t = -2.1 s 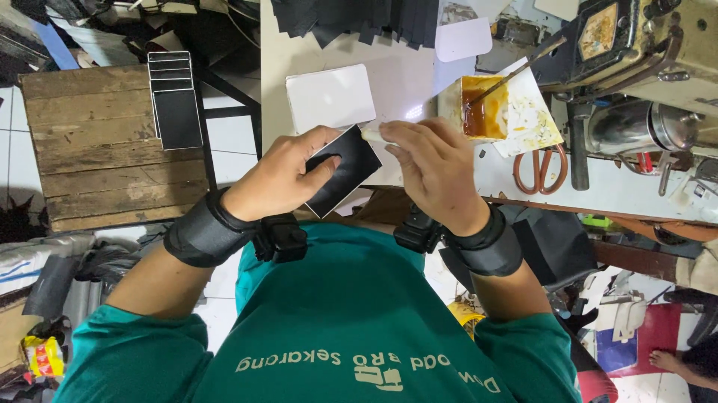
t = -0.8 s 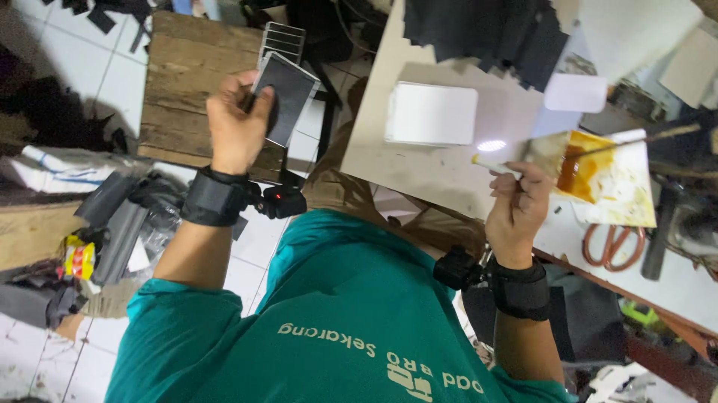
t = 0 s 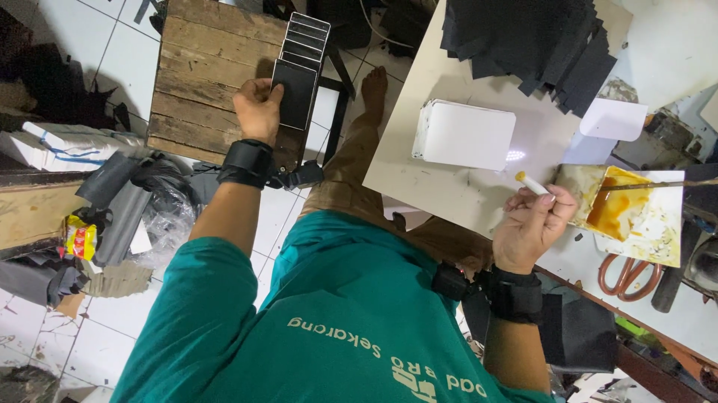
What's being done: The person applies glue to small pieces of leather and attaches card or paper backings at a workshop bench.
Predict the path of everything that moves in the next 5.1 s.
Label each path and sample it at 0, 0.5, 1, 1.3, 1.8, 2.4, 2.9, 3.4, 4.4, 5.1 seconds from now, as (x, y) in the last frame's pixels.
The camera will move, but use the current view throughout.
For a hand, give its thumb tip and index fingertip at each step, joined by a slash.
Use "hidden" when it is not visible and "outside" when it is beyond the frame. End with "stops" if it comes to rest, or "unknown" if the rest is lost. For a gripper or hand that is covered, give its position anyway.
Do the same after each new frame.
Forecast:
white glue applicator stick: (534, 186) (531, 187) (531, 189) (530, 188) (528, 184) (550, 187) (635, 210) (602, 192) (654, 223) (643, 221)
black leather piece with white card backing: (292, 95) (293, 95) (293, 95) (291, 91) (295, 89) (304, 88) stops
black leather piece with white card backing: (469, 137) (469, 137) (469, 137) (469, 137) (469, 137) (469, 137) (469, 137) (469, 137) (469, 137) (495, 138)
left hand: (281, 86)/(273, 82) (283, 85)/(274, 84) (281, 86)/(268, 85) (303, 104)/(259, 82) (310, 112)/(266, 76) (415, 116)/(418, 75) (458, 161)/(471, 123) (452, 150)/(465, 120) (445, 139)/(467, 119) (476, 135)/(502, 116)
right hand: (550, 197)/(550, 190) (549, 197)/(549, 190) (548, 197)/(548, 191) (548, 196)/(546, 190) (545, 194)/(544, 187) (566, 200)/(573, 194) (643, 216)/(651, 208) (611, 195)/(608, 185) (674, 222)/(681, 211) (663, 223)/(673, 211)

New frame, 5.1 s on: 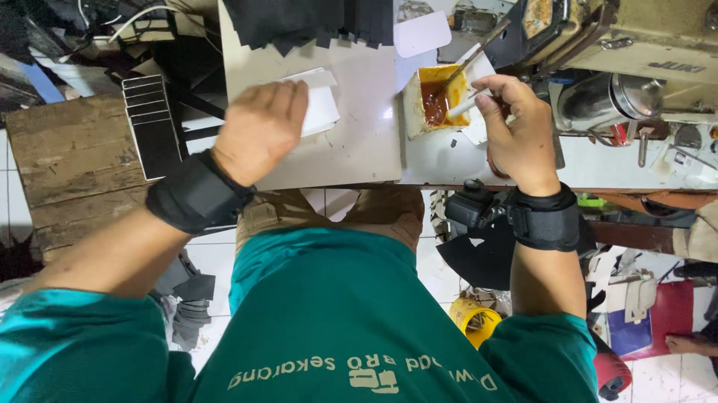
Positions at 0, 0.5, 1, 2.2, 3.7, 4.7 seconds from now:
white glue applicator stick: (466, 105) (460, 123) (441, 110) (449, 108) (454, 108) (395, 123)
black leather piece with white card backing: (297, 103) (313, 116) (352, 155) (294, 106) (282, 38) (352, 171)
left hand: (286, 109)/(291, 83) (291, 87)/(279, 89) (346, 147)/(353, 136) (304, 135)/(284, 84) (261, 71)/(274, 34) (358, 153)/(365, 146)
right hand: (479, 97)/(480, 83) (470, 113)/(467, 99) (452, 109)/(456, 93) (463, 105)/(465, 97) (468, 105)/(471, 91) (402, 124)/(399, 110)

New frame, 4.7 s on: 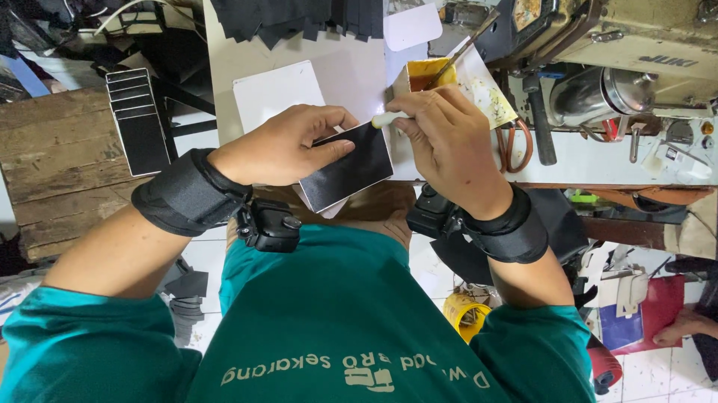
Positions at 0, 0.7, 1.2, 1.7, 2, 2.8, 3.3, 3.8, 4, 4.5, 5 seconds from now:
white glue applicator stick: (389, 118) (406, 134) (380, 130) (396, 146) (387, 150) (387, 150) (390, 151) (448, 128) (489, 111) (444, 100) (458, 99)
black leather piece with white card backing: (346, 167) (340, 152) (345, 157) (333, 149) (305, 139) (159, 167) (169, 164) (153, 159) stops
left hand: (352, 148)/(358, 141) (341, 135)/(352, 125) (346, 142)/(358, 132) (329, 133)/(342, 124) (296, 129)/(306, 121) (141, 168)/(134, 167) (153, 165)/(146, 162) (124, 127)/(120, 121) (249, 127)/(243, 101) (278, 139)/(288, 109) (284, 133)/(294, 103)
right hand: (396, 119)/(394, 104) (414, 139)/(412, 120) (388, 134)/(382, 119) (404, 151)/(401, 136) (395, 153)/(390, 139) (399, 148)/(398, 142) (401, 149)/(402, 142) (458, 133)/(456, 127) (502, 112)/(502, 106) (451, 96)/(449, 90) (466, 92)/(467, 81)

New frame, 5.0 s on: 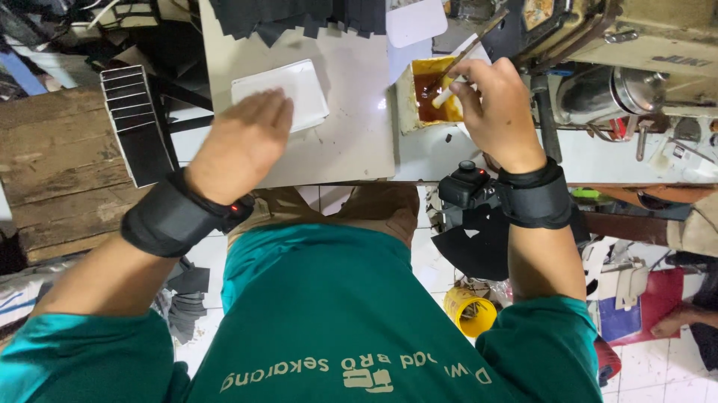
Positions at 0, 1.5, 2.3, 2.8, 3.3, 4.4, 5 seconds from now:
white glue applicator stick: (448, 93) (362, 119) (392, 155) (404, 143) (389, 146) stops
black leather piece with white card backing: (279, 98) (326, 170) (300, 140) (138, 191) (162, 179) (159, 174) (160, 169)
left hand: (272, 129)/(282, 99) (328, 147)/(344, 141) (291, 124)/(302, 118) (115, 190)/(111, 186) (146, 178)/(138, 175) (186, 179)/(124, 164) (186, 177)/(121, 159)
right hand: (456, 85)/(456, 74) (367, 122)/(362, 106) (401, 159)/(397, 143) (419, 143)/(413, 132) (400, 144)/(401, 135) stops

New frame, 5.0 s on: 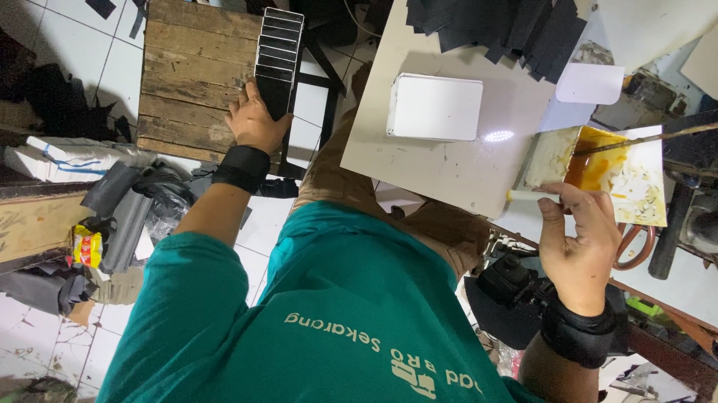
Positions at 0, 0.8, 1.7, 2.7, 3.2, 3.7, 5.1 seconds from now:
white glue applicator stick: (533, 196) (642, 178) (607, 163) (618, 192) (581, 176) (558, 184) (544, 202)
black leather piece with white card backing: (273, 103) (310, 107) stops
black leather piece with white card backing: (438, 107) (438, 107) (438, 107) (484, 166) (490, 198) (486, 189) (479, 184)
left hand: (291, 120)/(244, 78) (449, 152)/(466, 101) (439, 127)/(446, 101) (491, 145)/(486, 132) (502, 185)/(512, 176) (494, 177)/(507, 170) (486, 171)/(499, 163)
right hand: (545, 200)/(549, 192) (649, 182)/(653, 176) (619, 157)/(624, 150) (635, 193)/(637, 179) (588, 179)/(599, 159) (556, 186)/(569, 171) (538, 208)/(554, 195)

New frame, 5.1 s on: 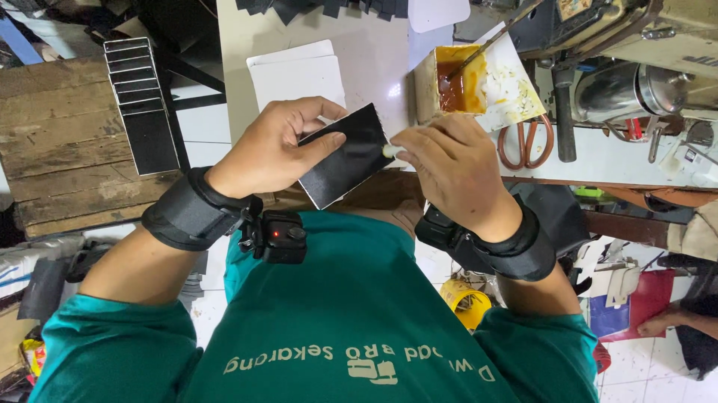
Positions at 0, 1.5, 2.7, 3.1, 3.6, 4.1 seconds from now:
white glue applicator stick: (396, 150) (419, 148) (478, 114) (471, 94) (454, 89) (470, 94)
black leather piece with white card backing: (342, 156) (172, 167) (151, 158) stops
left hand: (341, 142)/(352, 129) (154, 167)/(150, 161) (223, 132)/(205, 108) (315, 142)/(306, 98) (298, 127)/(303, 99) (290, 127)/(304, 94)
right hand: (397, 158)/(399, 140) (430, 147)/(432, 138) (493, 114)/(493, 106) (483, 90)/(486, 81) (456, 85)/(454, 79) (480, 79)/(480, 69)

